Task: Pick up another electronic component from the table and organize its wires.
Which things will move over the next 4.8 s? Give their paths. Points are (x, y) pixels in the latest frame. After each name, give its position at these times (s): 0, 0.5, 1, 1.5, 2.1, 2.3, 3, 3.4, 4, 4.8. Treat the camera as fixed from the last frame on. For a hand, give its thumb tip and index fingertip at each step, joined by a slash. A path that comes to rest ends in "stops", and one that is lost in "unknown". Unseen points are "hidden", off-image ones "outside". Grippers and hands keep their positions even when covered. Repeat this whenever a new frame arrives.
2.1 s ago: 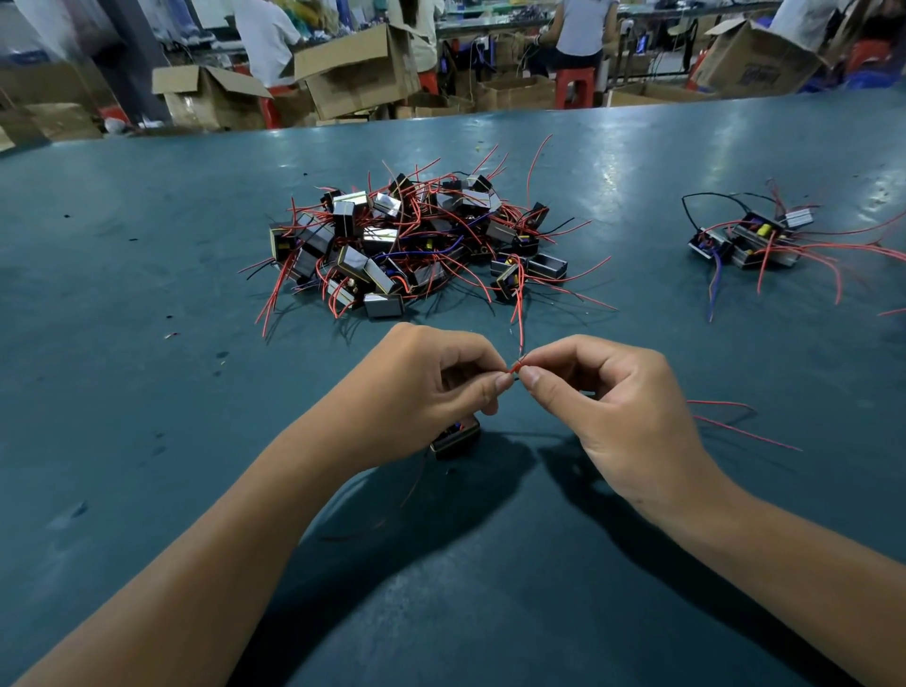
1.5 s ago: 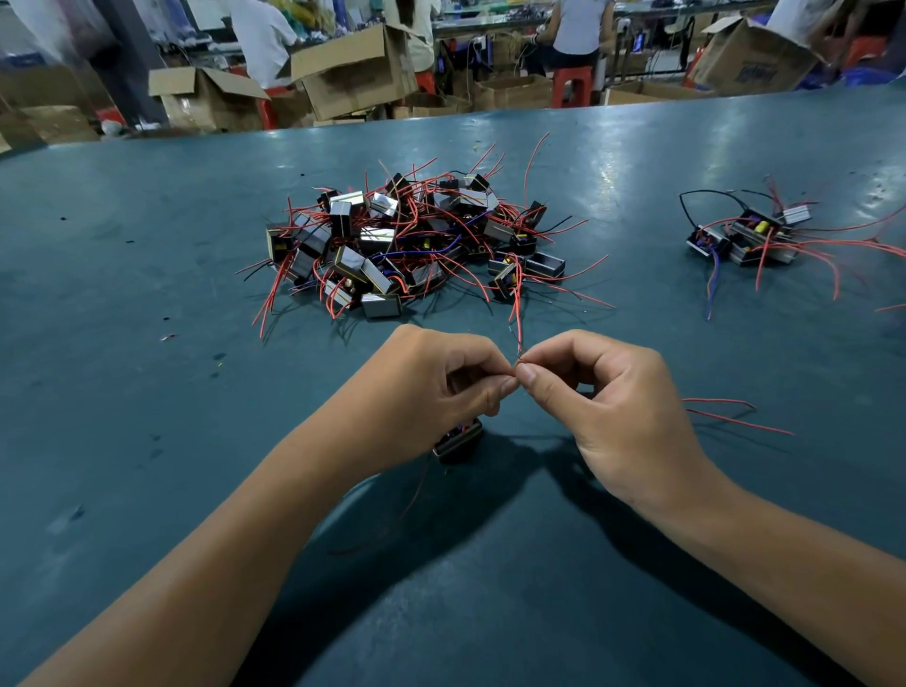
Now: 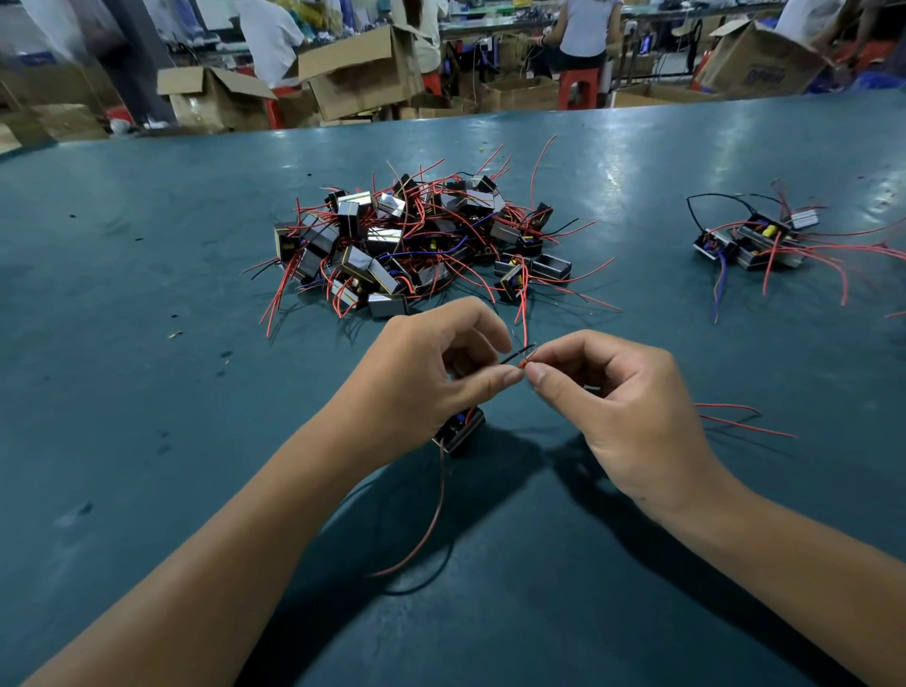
black module with blue and pink wires: (459, 428) (466, 436) (469, 437) (461, 443) (471, 472) (472, 470) (485, 463) (487, 461) stops
left hand: (519, 373)/(505, 357) (529, 381)/(516, 348) (511, 365)/(527, 346) (511, 368)/(514, 361) (517, 360)/(510, 365) (525, 363)/(514, 381) (522, 380)/(529, 367) (538, 369)/(520, 369) (529, 374)/(518, 399) (495, 365)/(510, 355)
right hand: (529, 367)/(526, 367) (526, 365)/(529, 376) (524, 376)/(520, 386) (525, 393)/(518, 399) (526, 391)/(525, 402) (522, 387)/(524, 397) (534, 386)/(534, 396) (538, 382)/(540, 395) (528, 388)/(539, 398) (533, 382)/(539, 391)

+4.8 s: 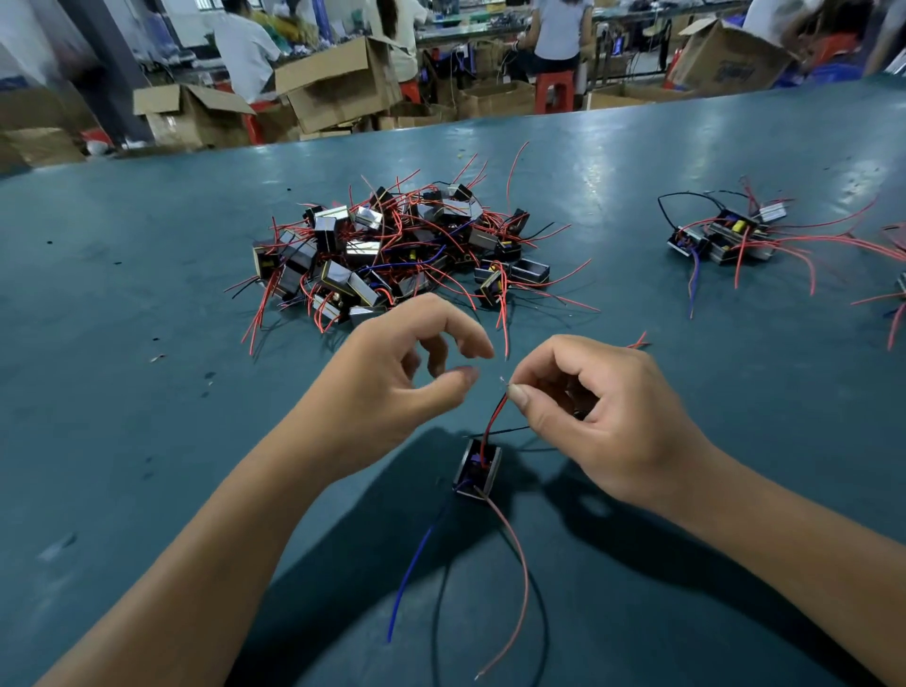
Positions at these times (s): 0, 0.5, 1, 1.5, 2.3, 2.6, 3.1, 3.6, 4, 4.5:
black module with blue and pink wires: (477, 469) (479, 465) (482, 460) (483, 460) (491, 449) (486, 447) (472, 434) (433, 433) (451, 449) (452, 448)
black module with red and black wires: (582, 404) (585, 400) (586, 400) (583, 408) hidden hidden (607, 423) (598, 416) (587, 417) (601, 458)
left hand: (474, 373)/(488, 363) (499, 383)/(514, 364) (499, 381)/(502, 367) (509, 370)/(496, 379) (508, 384)/(511, 388) (508, 378)/(502, 390) (513, 448)/(458, 405) (442, 439)/(464, 408) (515, 397)/(494, 340) (499, 386)/(494, 393)
right hand: (512, 388)/(518, 397) (515, 383)/(518, 394) (514, 384)/(517, 394) (512, 389)/(518, 396) (527, 370)/(531, 382) (524, 369)/(529, 382) (566, 338)/(546, 340) (526, 427)/(531, 419) (541, 396)/(537, 396) (519, 382)/(520, 392)

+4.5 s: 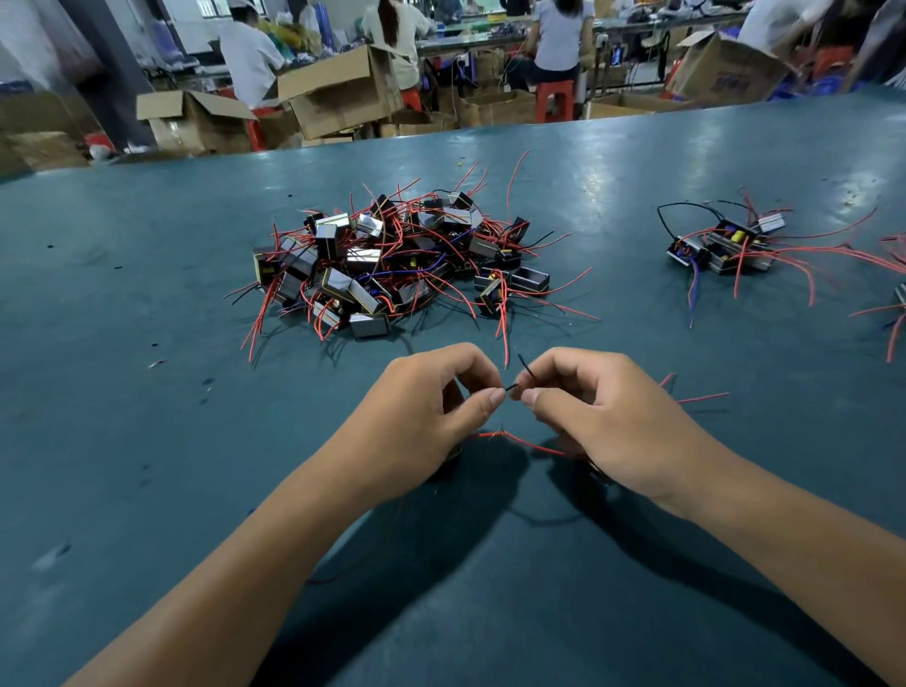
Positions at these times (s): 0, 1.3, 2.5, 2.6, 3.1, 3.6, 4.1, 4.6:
left hand: (498, 394)/(493, 401) (492, 404)/(495, 410) (512, 384)/(508, 381) (511, 388)/(507, 378) (509, 385)/(494, 375) (472, 357)/(470, 359) (496, 383)/(496, 387) (508, 381)/(505, 385)
right hand: (518, 390)/(519, 401) (520, 403)/(536, 416) (514, 411)/(514, 412) (520, 408)/(517, 409) (530, 392)/(530, 397) (537, 372)/(544, 383) (532, 372)/(525, 380) (523, 373)/(517, 372)

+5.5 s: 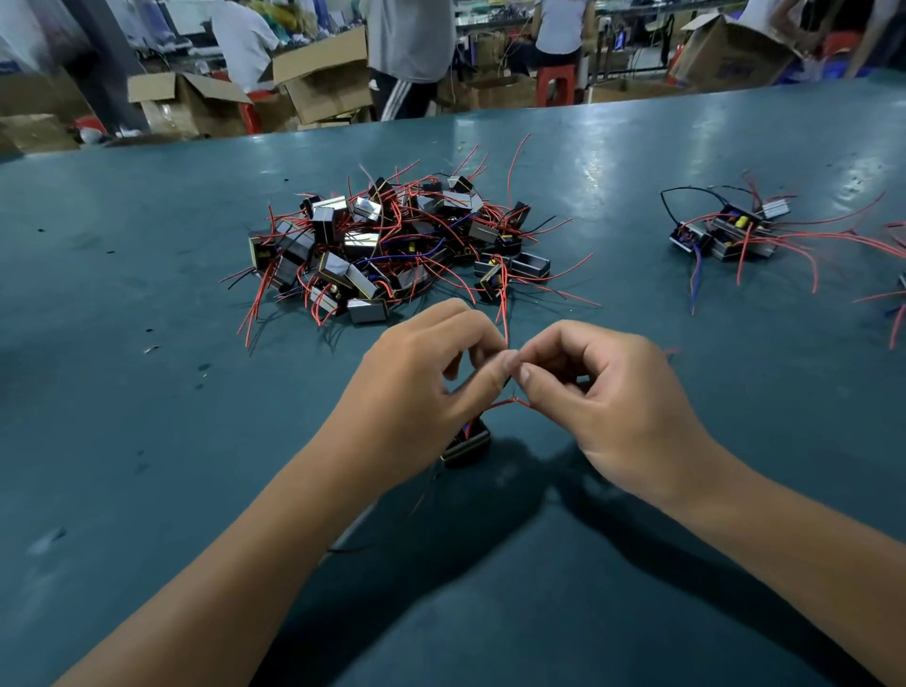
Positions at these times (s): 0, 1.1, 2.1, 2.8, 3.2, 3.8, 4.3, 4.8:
left hand: (512, 352)/(500, 366) (505, 362)/(492, 374) (503, 371)/(494, 370) (492, 351)/(495, 362) (498, 373)/(501, 360) (503, 374)/(497, 364) (503, 366)/(497, 365) (513, 363)/(504, 395)
right hand: (519, 369)/(516, 378) (511, 384)/(514, 392) (508, 387)/(515, 396) (519, 376)/(525, 386) (516, 381)/(522, 394) stops

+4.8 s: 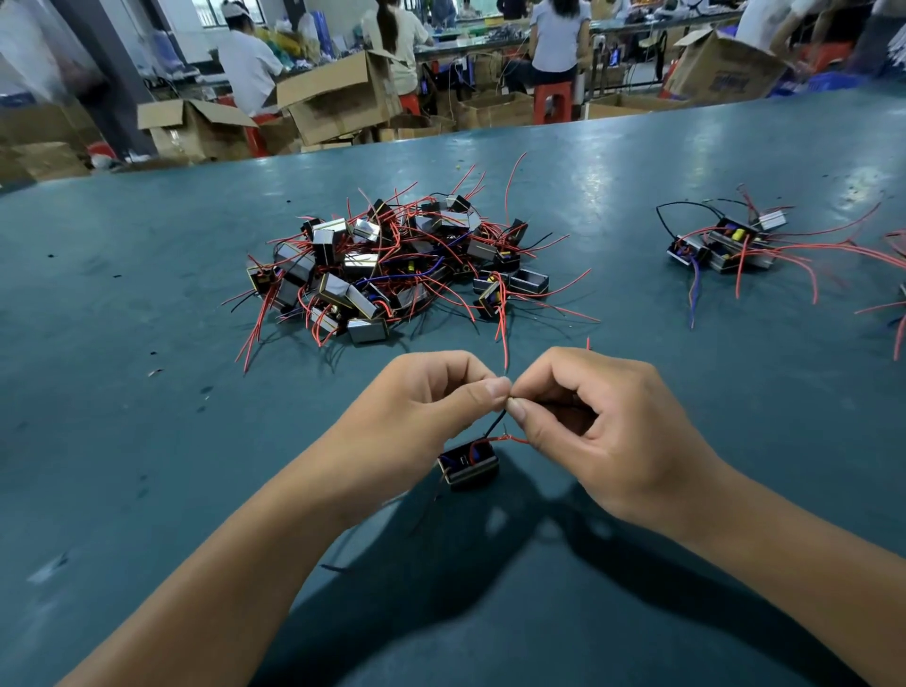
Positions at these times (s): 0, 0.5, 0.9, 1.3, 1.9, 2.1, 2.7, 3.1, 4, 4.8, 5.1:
black module with blue and pink wires: (467, 462) (467, 460) (459, 449) (461, 456) (463, 452) (466, 448) (457, 434) (473, 431) (520, 430) (610, 345) (683, 227)
black module with red and black wires: hidden hidden (598, 453) (605, 426) (610, 441) (599, 424) (605, 409) (583, 415) (560, 421) (645, 356) (710, 232)
left hand: (512, 382)/(503, 414) (515, 407)/(509, 417) (488, 389)/(494, 380) (512, 429)/(511, 421) (463, 455)/(466, 417) (475, 453)/(476, 425) (440, 424)/(450, 409) (463, 450)/(481, 393) (532, 460)/(515, 420) (527, 403)/(517, 355) (518, 397)/(517, 368)
right hand: (511, 404)/(518, 415) (517, 386)/(522, 401) (532, 373)/(533, 373) (536, 430)/(535, 421) (619, 476)/(554, 422) (576, 456)/(565, 406) (574, 414)/(584, 389) (563, 421)/(577, 391) (548, 422)/(547, 401) (584, 364)/(609, 355) (656, 251)/(708, 260)

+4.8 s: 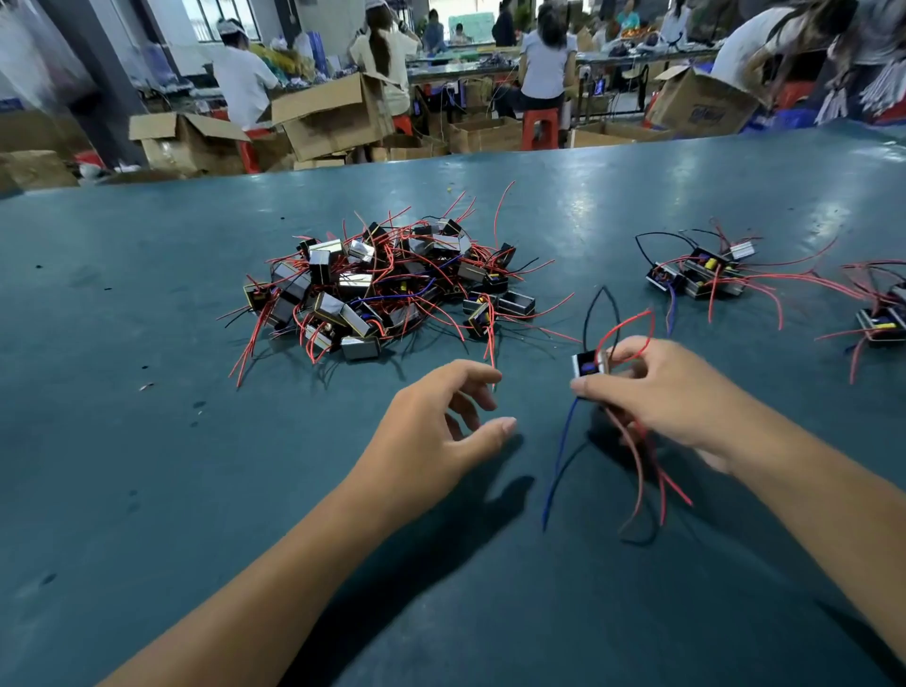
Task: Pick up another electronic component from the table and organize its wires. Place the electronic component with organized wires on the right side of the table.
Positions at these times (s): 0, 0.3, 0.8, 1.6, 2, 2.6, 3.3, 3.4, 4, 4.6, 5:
black module with blue and pink wires: (589, 368) (656, 260) (645, 271) stops
black module with red and black wires: (620, 380) (680, 266) (675, 275) stops
black module with red and black wires: (480, 320) (480, 320) (480, 320) (469, 361) (471, 359) (430, 411) (464, 447) (479, 452) (471, 444) (477, 453) (451, 462)
black module with red wires and yellow part: hidden hidden (481, 294) (481, 298) (558, 387) (568, 417) (564, 422) (563, 423) (559, 429) stops
left hand: (513, 421)/(504, 376) (505, 415)/(504, 387) (491, 408)/(493, 384) (454, 380)/(445, 377) (478, 398)/(472, 359) (427, 407)/(409, 408) (429, 423)/(453, 429) (436, 429)/(466, 434) (468, 457)/(475, 436) (496, 459)/(496, 450) (475, 456)/(460, 440)
right hand: (567, 384)/(590, 376) (634, 279)/(681, 288) (492, 294)/(480, 290) (472, 287)/(507, 307) (542, 371)/(569, 357) (548, 370)/(584, 364) (488, 428)/(495, 412) (484, 431)/(497, 415) (515, 433)/(516, 440) (542, 399)/(527, 403) (618, 361)/(594, 369)

